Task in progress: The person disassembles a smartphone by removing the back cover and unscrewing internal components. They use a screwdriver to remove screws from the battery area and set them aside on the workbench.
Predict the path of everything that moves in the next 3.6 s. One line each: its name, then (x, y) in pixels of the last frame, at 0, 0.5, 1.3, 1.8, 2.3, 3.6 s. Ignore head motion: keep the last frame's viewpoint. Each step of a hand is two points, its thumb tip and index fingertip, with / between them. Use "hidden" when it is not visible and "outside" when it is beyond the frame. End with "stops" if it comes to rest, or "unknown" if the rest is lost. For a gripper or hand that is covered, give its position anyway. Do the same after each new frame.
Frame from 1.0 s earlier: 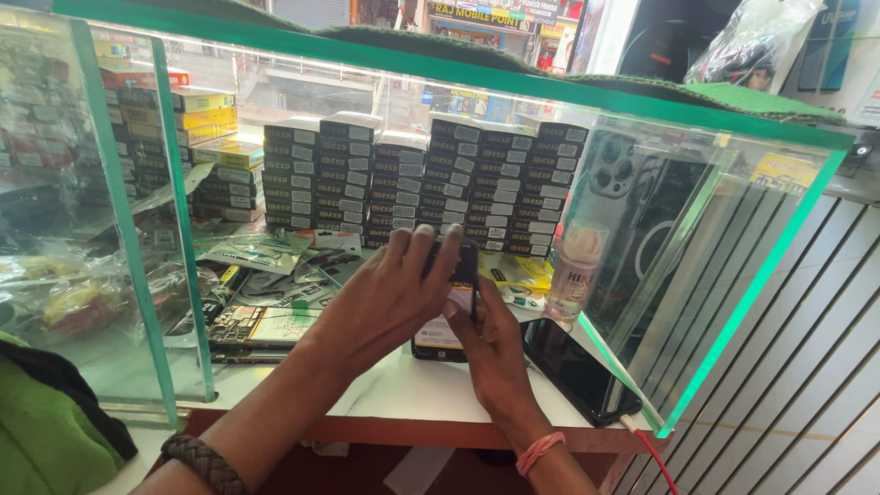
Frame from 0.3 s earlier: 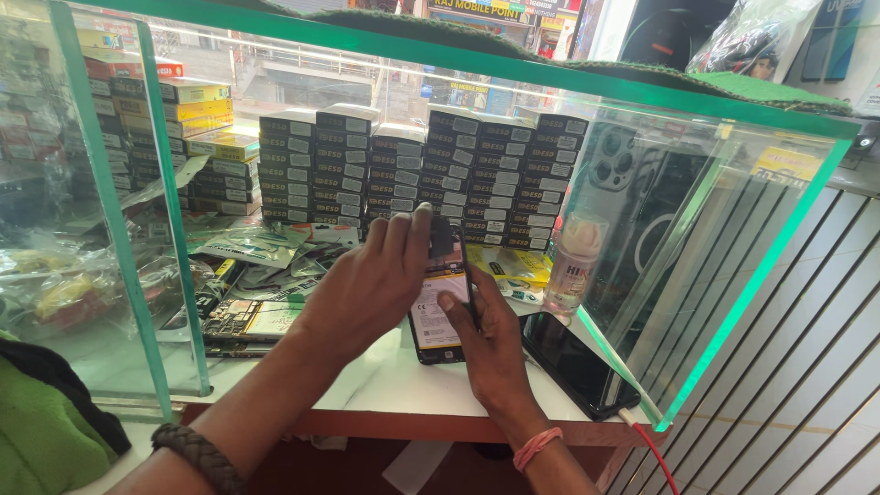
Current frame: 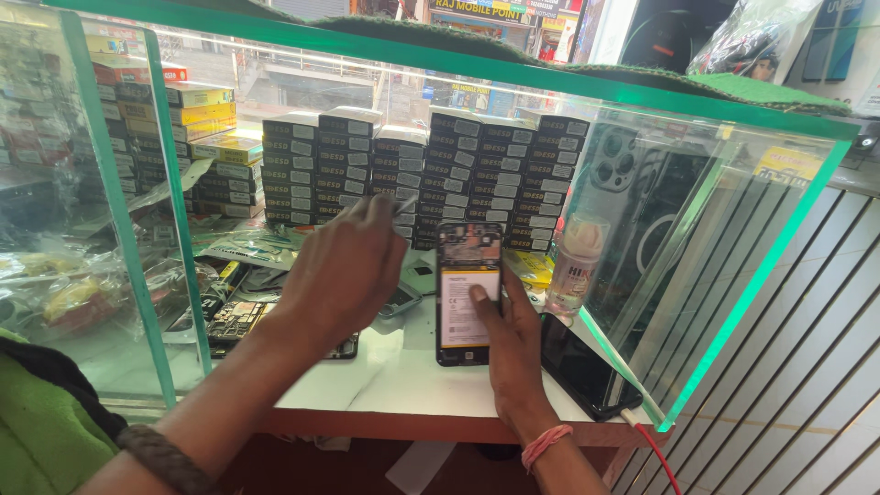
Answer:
opened smartphone with exposed battery: (469, 293) (498, 300) (437, 335) (440, 328) (441, 337) (438, 341)
small black motherboard cover: (401, 209) (413, 337) hidden hidden hidden hidden
left hand: (391, 238)/(381, 226) (400, 346)/(398, 319) (417, 283)/(416, 303) (414, 299)/(395, 283) (404, 325)/(402, 308) (398, 331)/(407, 309)
right hand: (476, 293)/(484, 259) (483, 288)/(480, 288) (444, 330)/(446, 296) (446, 319)/(463, 304) (445, 327)/(464, 311) (445, 332)/(462, 310)

